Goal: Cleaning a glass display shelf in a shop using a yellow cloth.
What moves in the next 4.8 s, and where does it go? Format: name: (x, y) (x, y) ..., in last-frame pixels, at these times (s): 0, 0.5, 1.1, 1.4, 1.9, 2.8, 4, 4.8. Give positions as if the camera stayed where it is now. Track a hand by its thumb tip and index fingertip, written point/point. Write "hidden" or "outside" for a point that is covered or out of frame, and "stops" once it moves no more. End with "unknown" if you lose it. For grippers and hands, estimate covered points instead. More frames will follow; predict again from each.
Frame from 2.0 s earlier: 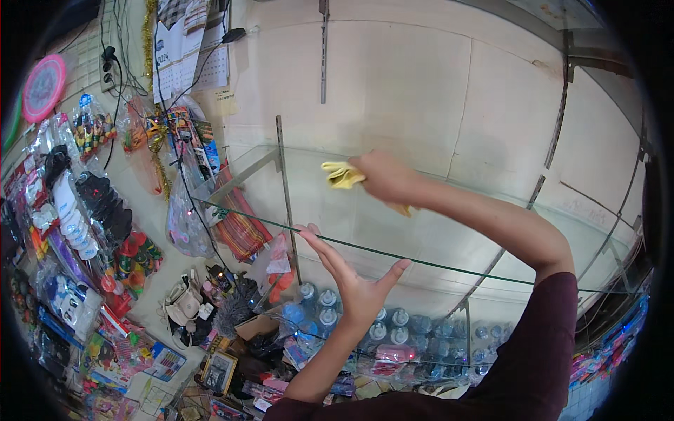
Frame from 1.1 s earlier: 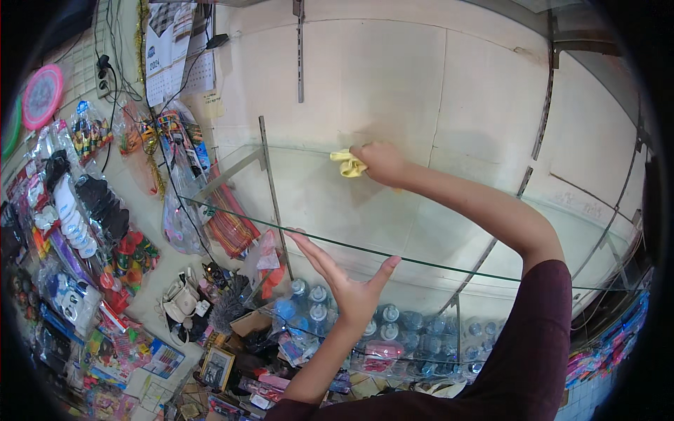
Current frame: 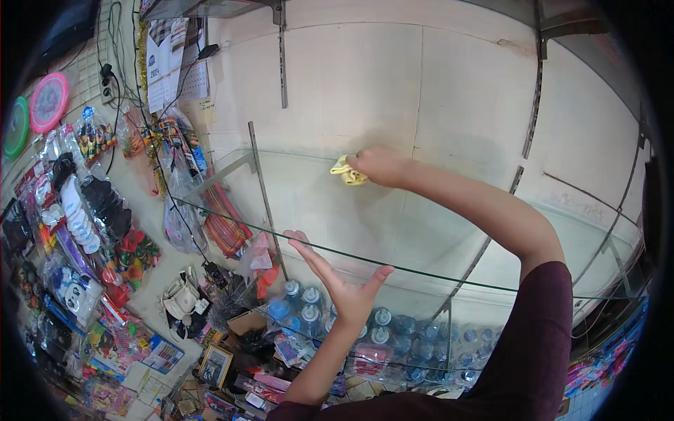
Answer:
yellow cloth: (350, 171) (295, 240) (373, 169) (364, 177) (349, 226) (371, 231) (576, 222) (372, 174)
left hand: (394, 268)/(292, 246) (384, 268)/(307, 242) (414, 277)/(310, 254) (418, 272)/(310, 248) unknown
right hand: (363, 167)/(357, 164) (329, 237)/(325, 228) (381, 159)/(374, 158) (379, 175)/(370, 170) (373, 230)/(356, 223) (399, 232)/(355, 243) (582, 210)/(569, 197) (380, 179)/(372, 170)

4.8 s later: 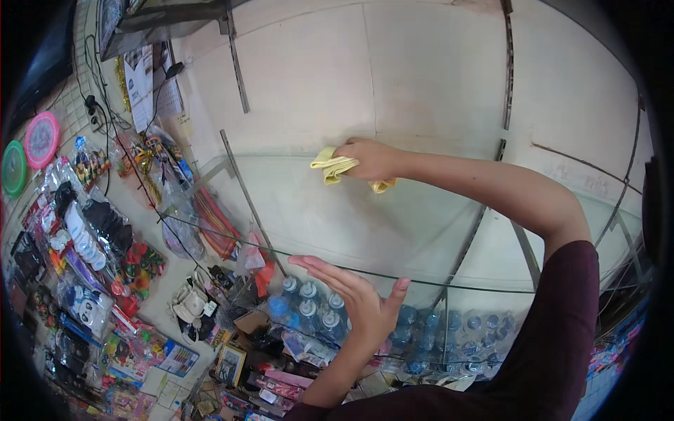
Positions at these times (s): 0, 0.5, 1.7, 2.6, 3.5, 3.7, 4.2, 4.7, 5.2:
yellow cloth: (337, 166) (330, 181) (369, 161) (370, 266) (412, 167) (406, 182) (459, 208) (425, 176) (438, 295)
left hand: (413, 281)/(309, 260) (418, 280)/(311, 261) (428, 284)/(311, 268) (426, 298)/(320, 273) (464, 303)/(412, 280) (462, 295)/(412, 281) (461, 323)/(436, 329) (475, 297)/(458, 291) (482, 315)/(456, 319)
right hand: (345, 171)/(338, 162) (334, 183)/(329, 183) (388, 154)/(380, 149) (395, 263)/(381, 267) (427, 175)/(421, 167) (426, 189)/(420, 182) (470, 201)/(449, 190) (447, 177)/(433, 170) (473, 303)/(459, 279)

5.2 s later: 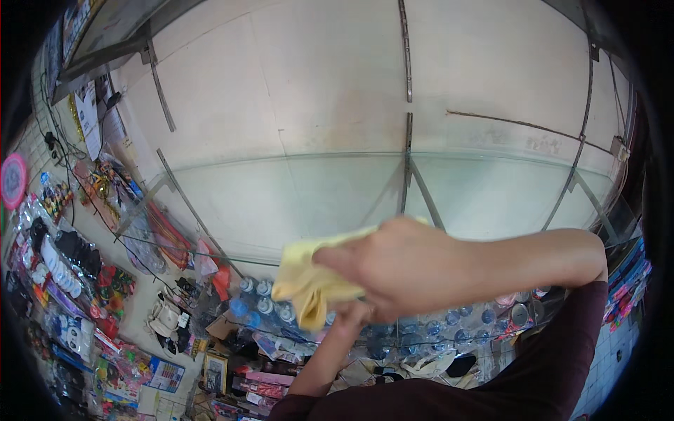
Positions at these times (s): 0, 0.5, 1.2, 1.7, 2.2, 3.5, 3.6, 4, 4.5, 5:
yellow cloth: (316, 278) (332, 140) (353, 210) (429, 158) (397, 156) (529, 178) (502, 139) (398, 160) (449, 219) (468, 145)
left hand: (408, 296)/(359, 302) (417, 306)/(394, 299) (416, 278)/(382, 275) (416, 343)/(388, 375) (451, 298)/(456, 296) (458, 325)/(463, 332) (465, 313)/(473, 309) (485, 285)/(485, 274) (500, 305)/(446, 299) (509, 299)/(484, 288)
right hand: (361, 285)/(337, 260) (373, 127)/(358, 123) (391, 205)/(380, 196) (426, 142)/(404, 128) (415, 159)/(401, 149) (530, 151)/(512, 137) (497, 121)/(482, 105) (421, 160)/(412, 153) (485, 207)/(451, 208) (495, 143)/(469, 141)

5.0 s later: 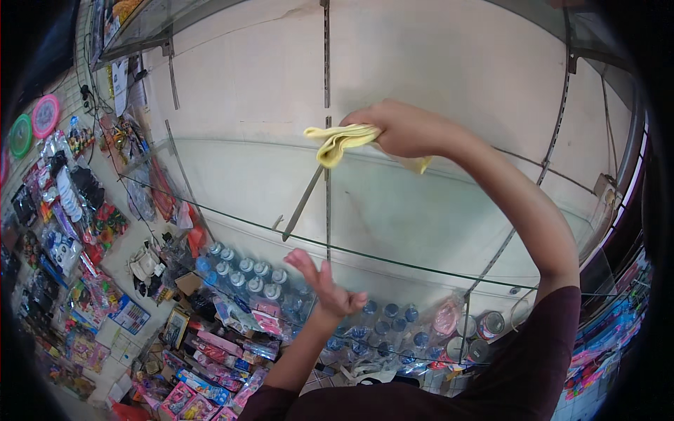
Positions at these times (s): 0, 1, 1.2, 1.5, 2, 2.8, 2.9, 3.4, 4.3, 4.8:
yellow cloth: (345, 141) (333, 252) (339, 178) (366, 158) (374, 186) (349, 238) (367, 245) (469, 188) (387, 238) (510, 270)
left hand: (367, 296)/(315, 261) (357, 354)/(314, 369) (363, 341)/(326, 351) (396, 290)/(364, 258) (404, 292)/(347, 246) (337, 340)/(269, 313) (335, 334)/(272, 304) (326, 346)/(278, 313) (371, 308)/(323, 262) (419, 280)/(363, 233)
right hand: (377, 142)/(351, 139) (347, 264)/(309, 246) (357, 182)/(340, 170) (380, 160)/(373, 149) (382, 196)/(357, 182) (366, 249)/(328, 242) (391, 259)/(346, 257) (477, 180)/(459, 162) (406, 234)/(377, 228) (526, 266)/(502, 273)

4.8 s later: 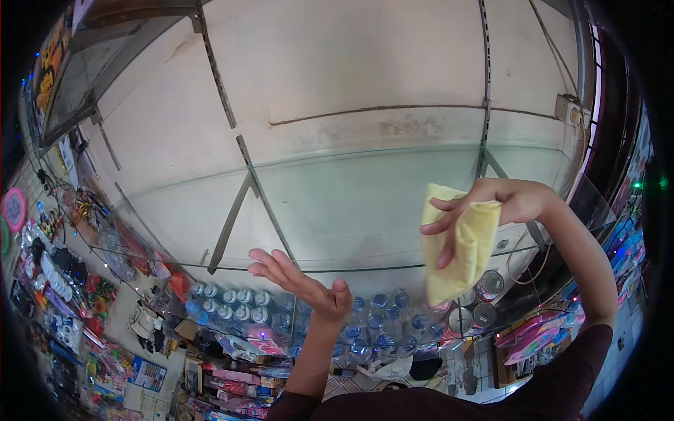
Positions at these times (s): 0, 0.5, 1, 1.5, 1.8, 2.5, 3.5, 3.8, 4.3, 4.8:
yellow cloth: (458, 242) (386, 168) (230, 266) (341, 259) (439, 249) (400, 257) (394, 258) (392, 256) (377, 259) (466, 247)
left hand: (350, 281)/(272, 249) (303, 295)/(227, 297) (302, 271)/(235, 268) (305, 260)/(220, 265) (309, 271)/(214, 268) unknown
right hand: (477, 233)/(450, 248) (388, 163)/(390, 158) (251, 260)/(212, 262) (377, 241)/(322, 264) (472, 252)/(429, 261) (423, 259)/(384, 265) (415, 266)/(367, 259) (425, 253)/(376, 257) (400, 260)/(356, 262) (486, 261)/(452, 244)

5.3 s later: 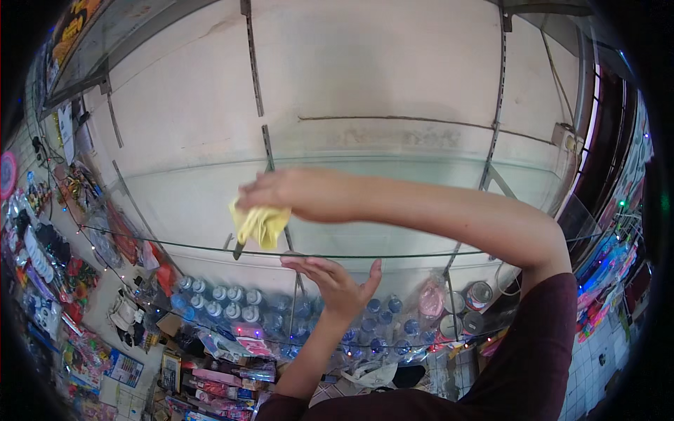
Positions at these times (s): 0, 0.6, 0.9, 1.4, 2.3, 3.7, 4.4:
yellow cloth: (260, 221) (457, 230) (528, 180) (267, 177) (455, 132) (270, 137) (341, 162)
left hand: (376, 263)/(307, 257) (373, 260)/(298, 263) (377, 269)/(299, 271) (381, 272)/(292, 253) (383, 287)/(299, 263) (393, 276)/(301, 241) (385, 271)/(304, 239)
right hand: (285, 198)/(242, 205) (505, 228)/(454, 249) (527, 164)/(503, 160) (286, 168)/(254, 168) (446, 124)/(418, 122) (275, 139)/(265, 140) (342, 151)/(338, 155)

